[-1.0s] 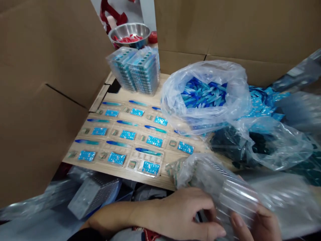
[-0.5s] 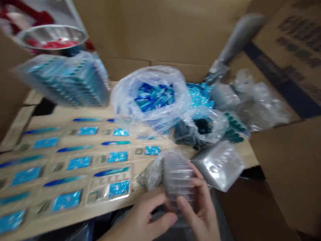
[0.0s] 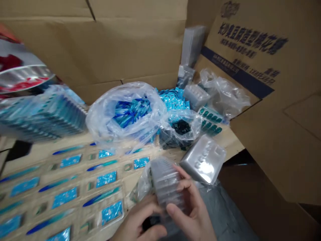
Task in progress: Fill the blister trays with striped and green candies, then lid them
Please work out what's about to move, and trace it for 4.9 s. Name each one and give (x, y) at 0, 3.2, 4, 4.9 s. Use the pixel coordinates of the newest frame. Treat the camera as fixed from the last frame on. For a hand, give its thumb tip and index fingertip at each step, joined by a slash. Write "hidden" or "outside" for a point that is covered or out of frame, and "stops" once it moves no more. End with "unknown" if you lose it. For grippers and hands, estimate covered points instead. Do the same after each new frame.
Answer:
stack of empty clear blister trays: (167, 187) (136, 118) (132, 115) (132, 115)
left hand: (167, 222)/(169, 220) (138, 123)/(131, 112) (151, 131)/(149, 129) (151, 143)/(147, 141)
right hand: (169, 203)/(174, 194) (223, 123)/(222, 122) (212, 128)/(209, 128) (219, 131)/(219, 131)

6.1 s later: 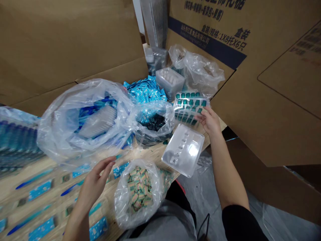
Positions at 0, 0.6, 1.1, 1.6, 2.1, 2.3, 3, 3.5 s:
clear tray with green candies: (188, 116) (166, 132) (79, 192) outside (85, 224) (86, 222) (91, 219) (91, 219)
clear tray with green candies: (191, 106) (169, 119) (84, 175) (108, 158) (108, 159) (105, 162) (40, 210) (63, 198)
left hand: (114, 163)/(115, 160) (128, 182)/(131, 156) (64, 237)/(71, 187) outside (88, 236)/(82, 221) (101, 237)/(80, 221) (48, 230)/(54, 217) (55, 207)/(38, 215)
right hand: (200, 109)/(201, 108) (183, 137)/(186, 129) (96, 183)/(99, 182) (123, 164)/(119, 169) (123, 164)/(116, 172) (120, 165)/(112, 172) (52, 216)/(49, 212) (66, 203)/(68, 195)

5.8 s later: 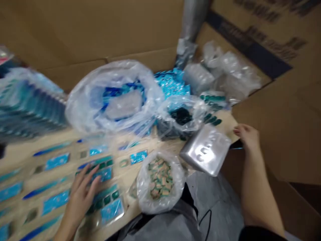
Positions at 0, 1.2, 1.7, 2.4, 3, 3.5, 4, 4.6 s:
clear tray with green candies: hidden (214, 126) (260, 130) (106, 178) (102, 168) (107, 169) (27, 198) outside
clear tray with green candies: hidden hidden hidden hidden hidden hidden (108, 172) (146, 166)
left hand: (100, 176)/(102, 167) (116, 167)/(114, 162) (122, 171)/(128, 161) (77, 194)/(75, 176) (116, 197)/(117, 196) (108, 197)/(117, 190) outside outside

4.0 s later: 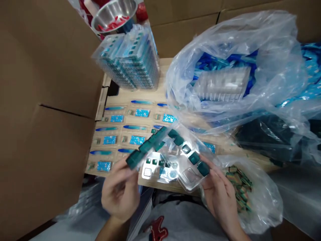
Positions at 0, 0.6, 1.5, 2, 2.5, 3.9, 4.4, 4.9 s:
clear tray with green candies: (148, 147) (118, 135) (229, 213) (220, 237) (144, 158) (131, 107) (139, 107) (140, 110)
clear tray with green candies: (188, 155) (221, 172) (220, 168) (220, 172) (223, 184) hidden hidden (228, 189)
left hand: (135, 171)/(133, 173) (102, 150)/(97, 146) (194, 207)/(191, 198) (184, 229)/(183, 219) (118, 159)/(118, 166) (119, 110)/(117, 108) (128, 109)/(126, 105) (165, 134)/(168, 130)
right hand: (209, 168)/(202, 159) (247, 185)/(236, 174) (234, 220)/(229, 204) (252, 238)/(237, 233) (257, 206)/(254, 197) unknown

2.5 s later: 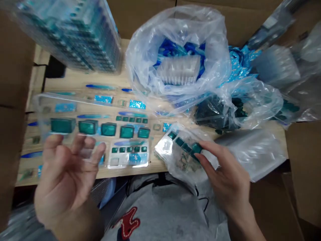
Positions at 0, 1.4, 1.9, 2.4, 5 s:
clear tray with green candies: (98, 129) (88, 91) (101, 91) stops
clear tray with green candies: (183, 149) hidden hidden (190, 159) (91, 124)
left hand: (62, 136)/(58, 139) (67, 93)/(64, 90) (83, 93)/(80, 88) (128, 111)/(131, 107) (161, 159)/(167, 154)

